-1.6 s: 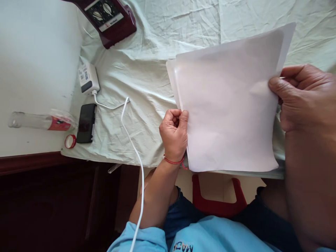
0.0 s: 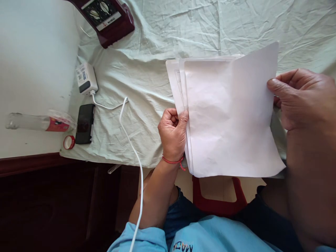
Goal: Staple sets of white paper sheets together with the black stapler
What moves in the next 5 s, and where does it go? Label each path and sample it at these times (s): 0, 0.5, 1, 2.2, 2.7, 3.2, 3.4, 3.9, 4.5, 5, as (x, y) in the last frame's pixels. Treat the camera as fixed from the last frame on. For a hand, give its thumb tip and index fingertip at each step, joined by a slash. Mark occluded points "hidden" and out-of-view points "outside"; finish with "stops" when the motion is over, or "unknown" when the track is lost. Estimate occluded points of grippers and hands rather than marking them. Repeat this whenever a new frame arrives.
stack of white paper sheets: (229, 116) (230, 116) (230, 115) (200, 76) (227, 73) (233, 104) (239, 89) (227, 87) (242, 178) (241, 165)
left hand: (191, 108)/(182, 116) (191, 109)/(182, 107) unknown
right hand: (269, 85)/(269, 85) (273, 83)/(272, 84) (273, 82)/(272, 82) (224, 107)/(230, 87) (271, 93)/(289, 62) (260, 100)/(269, 92) (258, 107)/(262, 91) (249, 112)/(252, 97) (272, 146)/(241, 123) (234, 131)/(236, 136)

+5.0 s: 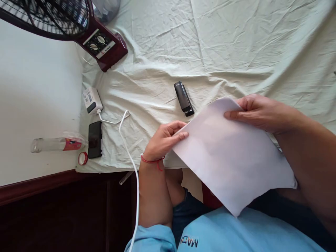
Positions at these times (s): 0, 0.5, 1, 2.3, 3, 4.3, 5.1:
stack of white paper sheets: (234, 153) (243, 161) (246, 154) (228, 110) (223, 102) (219, 106) (221, 109)
left hand: (192, 133)/(190, 132) (182, 116)/(175, 110) (178, 117)/(187, 102) (189, 111)/(187, 122) (181, 105)/(181, 117) (172, 109)/(178, 115) (175, 116)/(169, 116)
right hand: (223, 124)/(226, 129) (231, 113)/(233, 118) (237, 107)/(236, 113) (249, 72)/(251, 71) (241, 83)/(240, 76) unknown

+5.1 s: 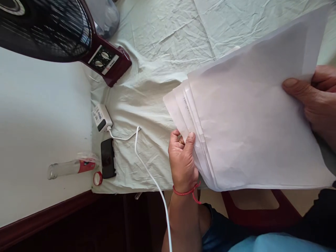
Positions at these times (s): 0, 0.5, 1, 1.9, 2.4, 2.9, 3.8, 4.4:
stack of white paper sheets: (255, 115) (254, 117) (254, 116) (250, 119) (251, 118) (252, 125) (249, 125) (210, 123)
left hand: (196, 129)/(186, 129) (192, 131)/(192, 129) (198, 130)/(196, 134) (196, 127)/(194, 127) (201, 128)/(197, 126) (208, 129)/(208, 128) (213, 130)/(211, 130) (169, 127)/(178, 121)
right hand: (284, 83)/(276, 78) (282, 85)/(275, 82) (281, 85)/(276, 83) (277, 83)/(282, 86) (284, 75)/(291, 78) (287, 80)/(285, 82) (283, 83)/(280, 83) (274, 100)/(261, 117)

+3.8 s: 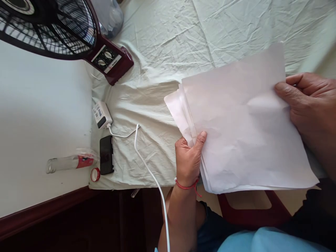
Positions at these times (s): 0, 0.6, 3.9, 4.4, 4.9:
stack of white paper sheets: (242, 126) (206, 123) (253, 98) (239, 106) (270, 166)
left hand: (207, 130)/(206, 130) (167, 126)/(175, 121) (198, 141)/(193, 132) (185, 131)/(190, 131) (214, 157)/(201, 169)
right hand: (272, 89)/(270, 89) (261, 104)/(252, 119) unknown

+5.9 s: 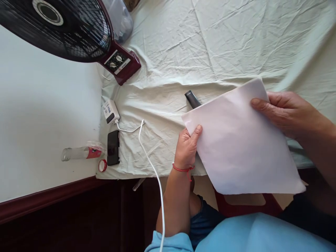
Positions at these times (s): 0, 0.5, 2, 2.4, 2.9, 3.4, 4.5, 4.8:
stack of white paper sheets: (242, 141) (253, 146) (256, 129) (242, 129) (242, 125) (242, 129) (241, 125) (241, 124)
left hand: (204, 123)/(205, 123) (198, 124)/(192, 120) (186, 111)/(201, 125) (204, 117)/(196, 125) (199, 113)/(192, 125) (196, 116)/(179, 112) (199, 114)/(191, 121) (198, 115)/(190, 121)
right hand: (248, 101)/(245, 111) (248, 110)/(249, 117) (270, 81)/(264, 87) (256, 86)/(251, 87) (258, 84)/(264, 80) unknown

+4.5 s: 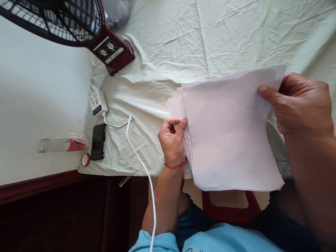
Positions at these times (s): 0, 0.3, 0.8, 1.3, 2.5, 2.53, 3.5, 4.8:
stack of white paper sheets: (228, 132) (229, 131) (229, 133) (230, 132) (230, 135) (230, 135) (204, 98) (225, 88)
left hand: (187, 117)/(180, 122) (187, 117)/(178, 123) (188, 118)/(173, 119) (186, 117)/(173, 115) (197, 122)/(192, 120) (197, 122)/(192, 121) (170, 115)/(169, 111) (168, 122)/(155, 111)
right hand: (257, 90)/(258, 82) (258, 88)/(267, 81) (258, 90)/(259, 83) (261, 86)/(260, 82) (256, 89)/(254, 88) (256, 89)/(254, 89) unknown

